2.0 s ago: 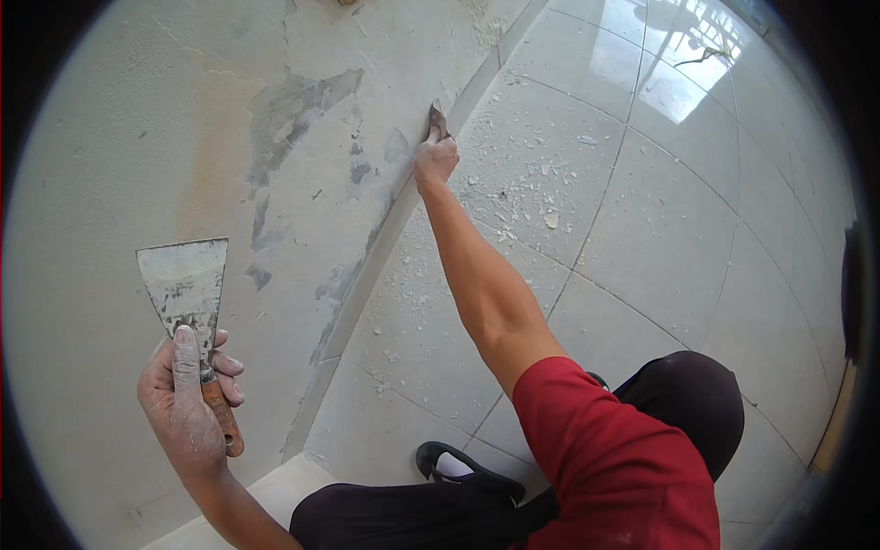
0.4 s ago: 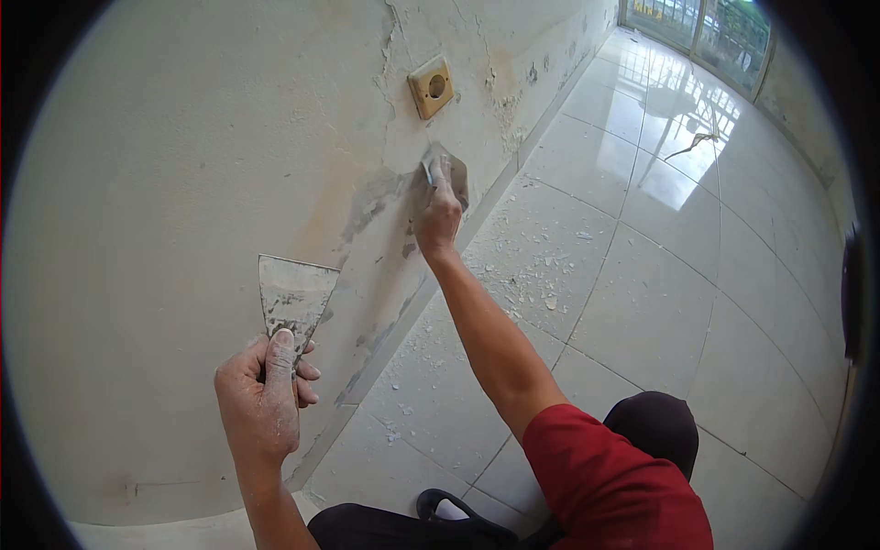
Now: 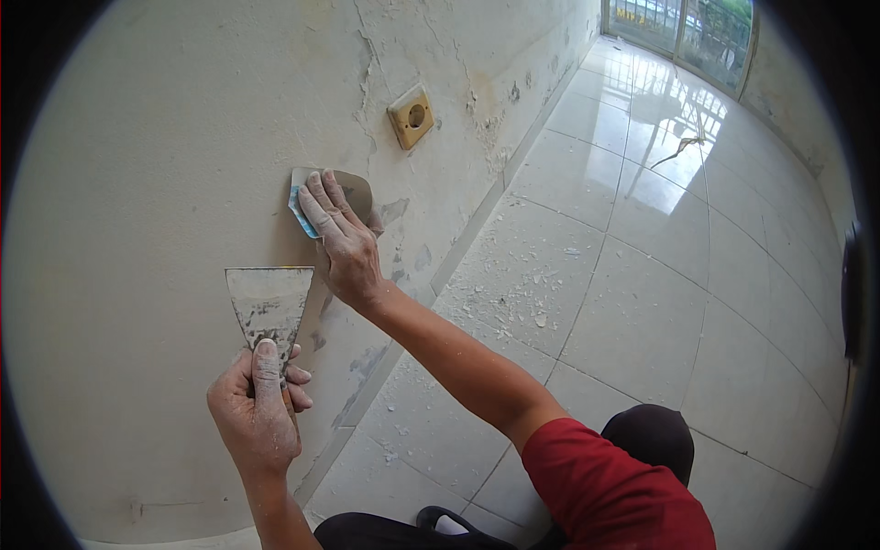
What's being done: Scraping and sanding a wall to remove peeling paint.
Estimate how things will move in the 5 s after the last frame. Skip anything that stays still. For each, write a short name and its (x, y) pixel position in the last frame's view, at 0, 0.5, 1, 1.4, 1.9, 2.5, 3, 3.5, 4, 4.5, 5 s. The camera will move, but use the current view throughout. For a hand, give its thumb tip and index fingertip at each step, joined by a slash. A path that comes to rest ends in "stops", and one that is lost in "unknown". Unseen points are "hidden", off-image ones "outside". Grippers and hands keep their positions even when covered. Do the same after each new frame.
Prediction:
metal scraper with wooden handle: (270, 334) (280, 326) (326, 292) (325, 302) (318, 294) (392, 185) (370, 189) (388, 114) (362, 170) (382, 120) (364, 145)
folded reddish sandpaper sheet: (334, 201) (443, 143) (389, 249) (376, 307) (344, 314) (310, 299) (298, 321) (312, 318) (307, 326) (313, 328) (314, 332)
left hand: (265, 339)/(295, 357) (275, 340)/(303, 360) (312, 308)/(328, 314) (322, 314)/(343, 342) (313, 297)/(333, 318) (276, 304)/(287, 294) (259, 319)/(275, 307) (266, 321)/(285, 311) (261, 321)/(281, 310) (263, 331)/(285, 319) (264, 327)/(288, 316)
right hand: (332, 216)/(315, 182) (427, 142)/(427, 135) (398, 228)/(401, 218) (358, 268)/(360, 246) (329, 332)/(320, 252) (390, 211)/(394, 174) (378, 208)/(377, 173) (389, 154)/(393, 124) (369, 187)/(373, 154) (382, 156)/(384, 124) (362, 171)/(368, 140)

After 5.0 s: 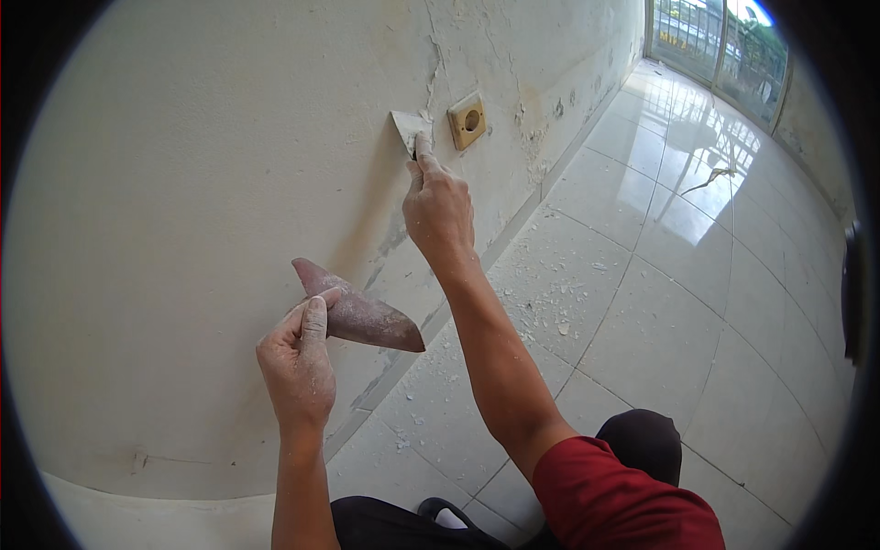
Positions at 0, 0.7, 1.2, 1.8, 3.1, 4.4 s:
metal scraper with wooden handle: (417, 144) (442, 98) (430, 112) (427, 103) (435, 70) (425, 147)
left hand: (311, 300)/(334, 294) (314, 295)/(336, 291) (310, 294)/(332, 287) (314, 288)/(338, 282) (322, 285)/(343, 281) (322, 290)/(344, 287)
right hand: (414, 168)/(420, 140) (432, 126)/(440, 105) (431, 126)/(436, 107) (438, 110)/(443, 96) (446, 87)/(448, 70) (427, 164)/(435, 138)

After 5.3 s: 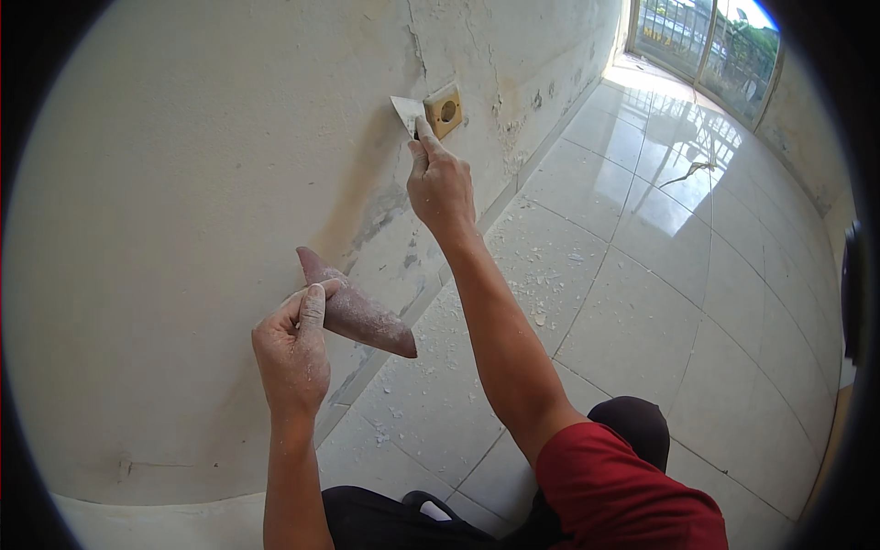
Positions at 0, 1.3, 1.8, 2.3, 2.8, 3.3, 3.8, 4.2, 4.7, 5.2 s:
metal scraper with wooden handle: (414, 126) (457, 45) (443, 46) (439, 104) (441, 68) (443, 64) (460, 25) (475, 21) (447, 52) (473, 26)
folded reddish sandpaper sheet: (356, 309) (358, 299) (168, 34) (123, 29) (143, 15) outside outside outside (180, 0) outside
left hand: (315, 284)/(334, 282) (334, 289)/(339, 277) (132, 25)/outside unknown
right hand: (419, 141)/(426, 118) (460, 64)/(460, 47) (447, 80)/(443, 48) (451, 126)/(438, 91) (450, 96)/(443, 60) (446, 77)/(448, 61) (452, 42)/(460, 34) (466, 35)/(470, 32) (459, 51)/(461, 46) (472, 36)/(474, 28)

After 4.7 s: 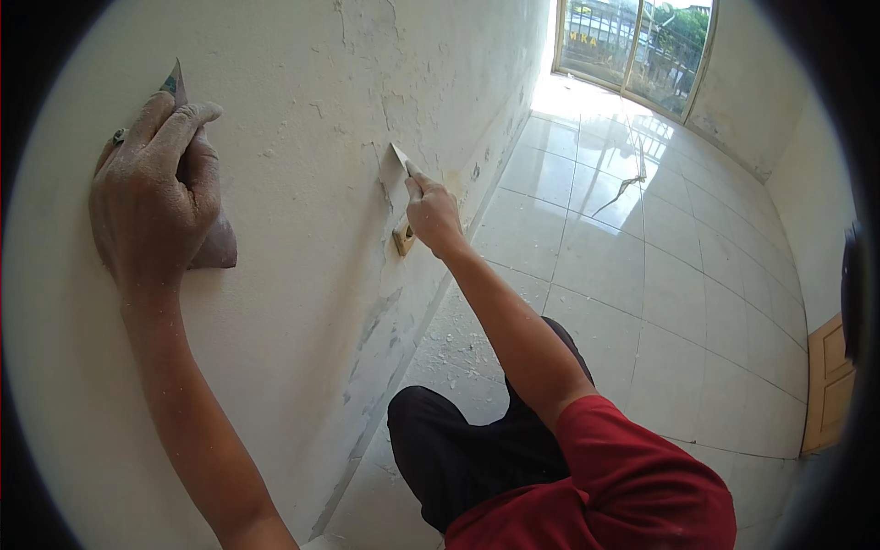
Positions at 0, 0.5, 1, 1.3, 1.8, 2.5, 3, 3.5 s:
metal scraper with wooden handle: (408, 169) (427, 136) (470, 165) (484, 180) (447, 180) (421, 203) (416, 179) (418, 139)
folded reddish sandpaper sheet: (199, 192) (203, 191) (188, 197) (188, 194) (194, 190) (192, 189) (185, 192) (179, 200)
left hand: (186, 130)/(206, 106) (177, 139)/(200, 115) (170, 150)/(191, 125) (168, 150)/(188, 126) (172, 145)/(191, 125) (176, 151)/(200, 123) (174, 151)/(192, 127) (163, 157)/(182, 136)
right hand: (419, 172)/(419, 159) (427, 150)/(427, 135) (485, 161)/(467, 169) (486, 186)/(488, 183) (453, 187)/(454, 183) (433, 227)/(430, 197) (419, 192)/(418, 168) (420, 170)/(418, 145)

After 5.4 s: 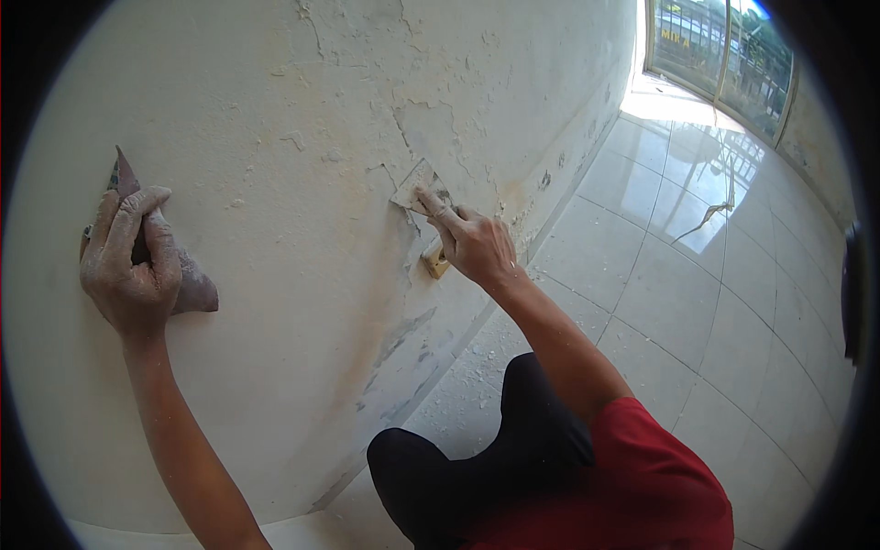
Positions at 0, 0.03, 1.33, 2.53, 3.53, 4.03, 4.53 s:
metal scraper with wooden handle: (425, 195) (423, 188) (355, 134) (359, 177) (325, 139) (332, 171) (328, 182)
left hand: (142, 216)/(157, 196) (140, 218)/(155, 198) (155, 223)/(164, 198) (153, 218)/(164, 194) (155, 217)/(165, 193) stops
right hand: (436, 221)/(420, 188) (432, 215)/(416, 181) (360, 184)/(352, 137) (359, 211)/(352, 164) (329, 186)/(319, 139) (333, 193)/(325, 146) (333, 215)/(322, 166)

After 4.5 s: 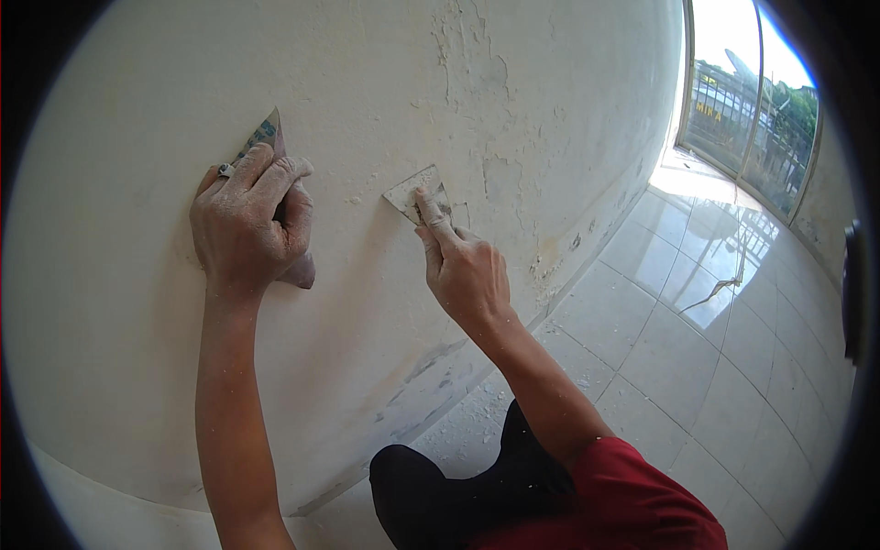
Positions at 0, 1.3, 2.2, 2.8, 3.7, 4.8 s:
metal scraper with wooden handle: (424, 203) (404, 239) (385, 192) (403, 279) (447, 29) (442, 134)
folded reddish sandpaper sheet: (280, 206) (280, 199) (278, 202) (278, 208) (80, 215) (233, 239)
left hand: (283, 184)/(299, 167) (285, 182)/(302, 164) (287, 178)/(302, 159) (281, 173)/(284, 99) unknown
right hand: (421, 232)/(421, 188) (399, 256)/(389, 212) (384, 230)/(384, 183) (401, 288)/(398, 249) (445, 54)/(441, 34) (450, 152)/(450, 124)

